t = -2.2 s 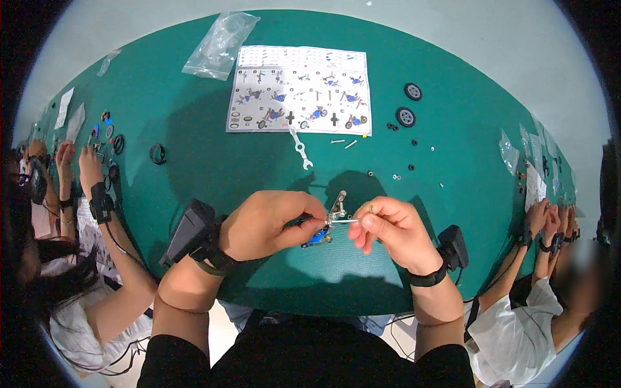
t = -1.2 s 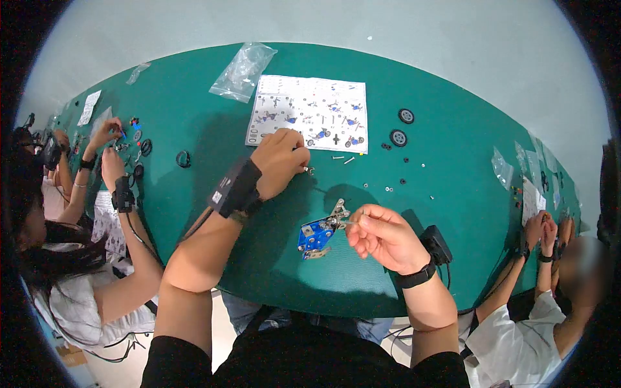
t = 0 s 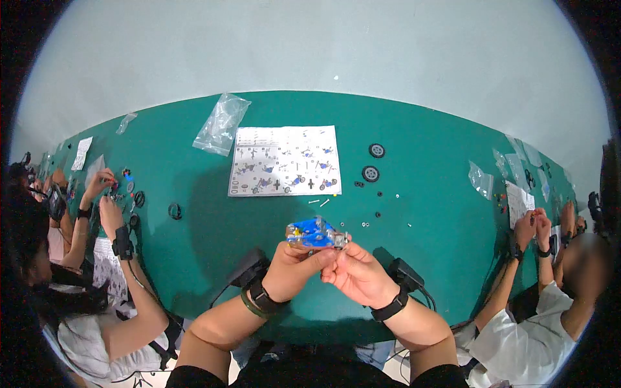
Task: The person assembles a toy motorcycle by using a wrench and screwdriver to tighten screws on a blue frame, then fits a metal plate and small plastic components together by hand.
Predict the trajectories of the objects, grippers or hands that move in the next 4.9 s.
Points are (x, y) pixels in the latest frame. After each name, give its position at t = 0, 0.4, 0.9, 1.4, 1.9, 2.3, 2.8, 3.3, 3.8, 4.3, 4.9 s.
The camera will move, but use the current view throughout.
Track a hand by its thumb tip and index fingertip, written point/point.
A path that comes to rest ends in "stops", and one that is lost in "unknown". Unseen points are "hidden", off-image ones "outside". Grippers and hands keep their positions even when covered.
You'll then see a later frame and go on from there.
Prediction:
blue toy motorcycle frame: (311, 233) (295, 242) (301, 252) (292, 249) (296, 229) (327, 238) (340, 240) (341, 233) (331, 237) stops
small silver wrench: hidden hidden hidden hidden (364, 228) (370, 243) hidden hidden hidden (356, 248) (352, 247)
left hand: (330, 255)/(337, 242) (326, 262)/(332, 246) (330, 270)/(335, 261) (326, 272)/(333, 250) (318, 254)/(320, 251) (332, 269)/(333, 267) (331, 272)/(335, 271) (325, 259)/(326, 257) (313, 240)/(325, 253) (318, 242)/(334, 250) (319, 241)/(336, 249)
right hand: (344, 258)/(335, 251) (323, 264)/(321, 251) (313, 263)/(320, 249) (314, 269)/(314, 258) (359, 228)/(348, 227) (351, 251)/(343, 229) (349, 248)/(348, 235) (349, 242)/(352, 236) (339, 248)/(342, 241) (345, 246)/(340, 234) (346, 246)/(337, 237)

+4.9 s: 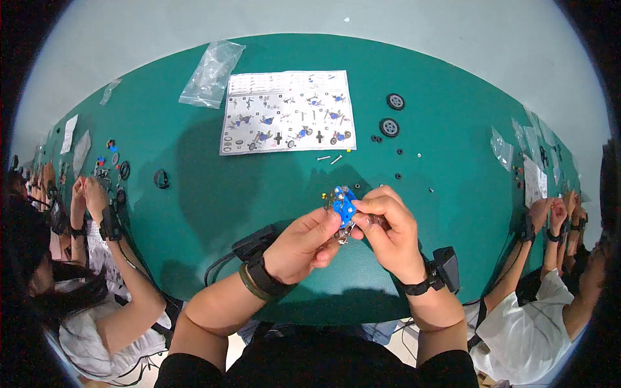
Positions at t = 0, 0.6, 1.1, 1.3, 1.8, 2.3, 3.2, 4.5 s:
blue toy motorcycle frame: (343, 208) (315, 183) (313, 185) (313, 188) (314, 201) (311, 216) (316, 233) (320, 206)
small silver wrench: (376, 220) (367, 216) (348, 218) (346, 228) (349, 238) (350, 242) (355, 253) (357, 232)
left hand: (334, 212)/(354, 221) (310, 196)/(332, 194) (311, 202)/(327, 192) (316, 206)/(326, 189) (324, 218)/(329, 197) (328, 228)/(327, 202) (339, 239)/(330, 212) (322, 225)/(330, 205)
right hand: (366, 218)/(357, 207) (365, 224)/(373, 208) (355, 221)/(342, 228) (353, 226)/(340, 234) (353, 229)/(341, 239) (356, 238)/(343, 244) (360, 243)/(351, 252) (364, 230)/(353, 238)

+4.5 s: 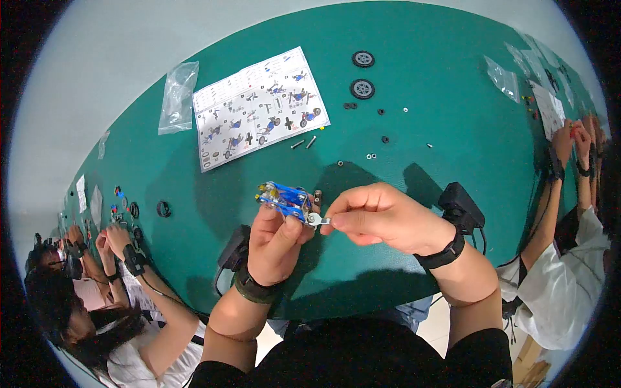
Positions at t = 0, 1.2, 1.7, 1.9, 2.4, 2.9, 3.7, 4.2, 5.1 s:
blue toy motorcycle frame: (285, 201) (270, 207) (272, 212) (271, 215) (274, 227) (274, 231) (272, 235) (275, 238) (280, 242)
small silver wrench: (330, 221) (322, 231) (325, 234) (323, 239) (325, 250) (322, 252) (322, 254) stops
left hand: (288, 222)/(300, 196) (285, 229)/(286, 197) (289, 230)/(289, 199) (290, 230)/(287, 199) (300, 234)/(290, 205) (300, 240)/(288, 207) (303, 242)/(287, 208) (306, 246)/(286, 211) (312, 250)/(295, 216)
right hand: (336, 218)/(328, 229) (328, 229)/(325, 239) (325, 231)/(325, 240) (324, 235)/(318, 240) (324, 243)/(318, 247) (321, 248)/(308, 251) (321, 249)/(311, 253) (320, 249)/(313, 254) (322, 249)/(326, 263)

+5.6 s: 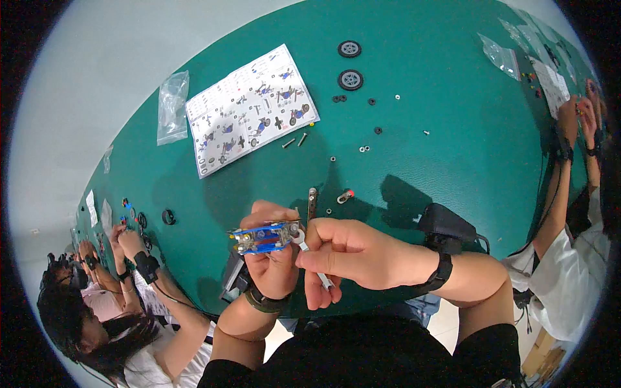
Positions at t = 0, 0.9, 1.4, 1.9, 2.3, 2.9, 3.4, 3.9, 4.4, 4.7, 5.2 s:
small silver wrench: (311, 259) (314, 251) (312, 246) (312, 245) (311, 244) (296, 230) (297, 227) (297, 228) (298, 228) (299, 230) (304, 230)
left hand: (288, 249)/(278, 213) (294, 252)/(277, 218) (284, 248)/(276, 212) (289, 246)/(277, 211) (286, 245)/(274, 212) (277, 235)/(263, 207) (284, 241)/(271, 208) (285, 243)/(270, 208) (285, 243)/(272, 209) (284, 245)/(273, 211) (302, 246)/(281, 214)
right hand: (304, 254)/(313, 264) (306, 245)/(306, 257) (306, 243)/(304, 258) (307, 244)/(306, 257) (308, 244)/(306, 256) (308, 228)/(305, 244) (310, 229)/(300, 235) (309, 230)/(299, 236) (310, 230)/(300, 236) (309, 231)/(300, 239) (314, 232)/(306, 242)

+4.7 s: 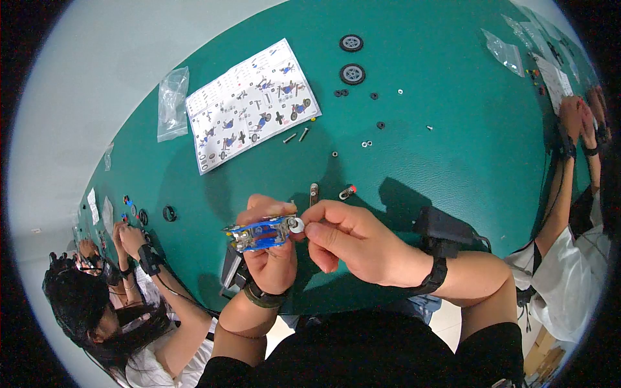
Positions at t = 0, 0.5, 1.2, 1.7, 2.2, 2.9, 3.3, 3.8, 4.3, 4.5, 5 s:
blue toy motorcycle frame: (260, 235) (270, 240) (270, 238) (282, 221) (296, 207) (309, 211) (252, 203) (246, 199) (261, 219) (263, 227) (267, 230)
small silver wrench: (300, 227) (305, 226) (305, 225) (315, 230) (324, 228) (342, 235) (296, 229) (298, 239) (302, 250) stops
left hand: (285, 243)/(274, 207) (303, 243)/(281, 211) (301, 239)/(285, 210) (299, 241)/(302, 212) (293, 224)/(303, 203) (293, 226)/(318, 207) (267, 220)/(259, 193) (259, 217)/(254, 193) (280, 231)/(271, 206) (287, 235)/(274, 209) (290, 237)/(275, 211)
right hand: (310, 228)/(301, 236) (315, 229)/(307, 239) (313, 224)/(316, 237) (325, 225)/(330, 239) (333, 231)/(345, 218) (348, 232)/(349, 224) (308, 230)/(304, 237) (302, 243)/(297, 240) (302, 245)/(305, 247) (303, 243)/(308, 246) (305, 241)/(310, 246)

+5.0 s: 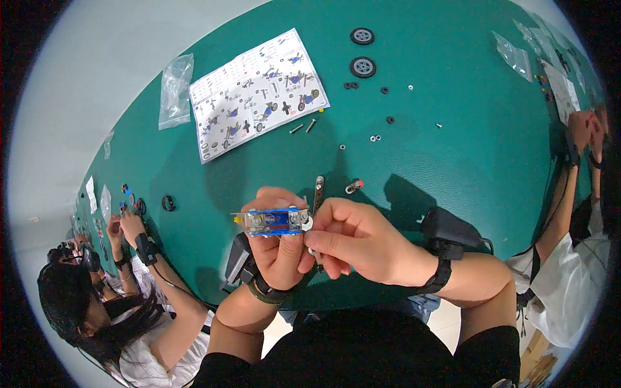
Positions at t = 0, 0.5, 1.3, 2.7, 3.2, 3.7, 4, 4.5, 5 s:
blue toy motorcycle frame: (272, 222) (273, 219) (275, 220) (274, 176) (269, 206) (273, 216) (271, 211) (283, 190) (291, 195)
small silver wrench: (312, 242) (317, 240) (322, 237) (328, 182) (311, 242) (312, 242) (319, 232) (324, 195) (333, 202)
left hand: (296, 230)/(281, 203) (296, 229)/(287, 198) (299, 233)/(284, 204) (271, 193)/(286, 175) (286, 224)/(287, 197) (294, 231)/(282, 200) (289, 229)/(282, 198) (282, 212)/(290, 181) (296, 220)/(301, 183)
right hand: (311, 235)/(316, 241) (314, 231)/(322, 238) (316, 235)/(325, 237) (335, 204)/(337, 197) (308, 238)/(315, 242) (310, 239)/(316, 243) (315, 231)/(320, 235) (315, 218)/(322, 195) (328, 230)/(333, 209)

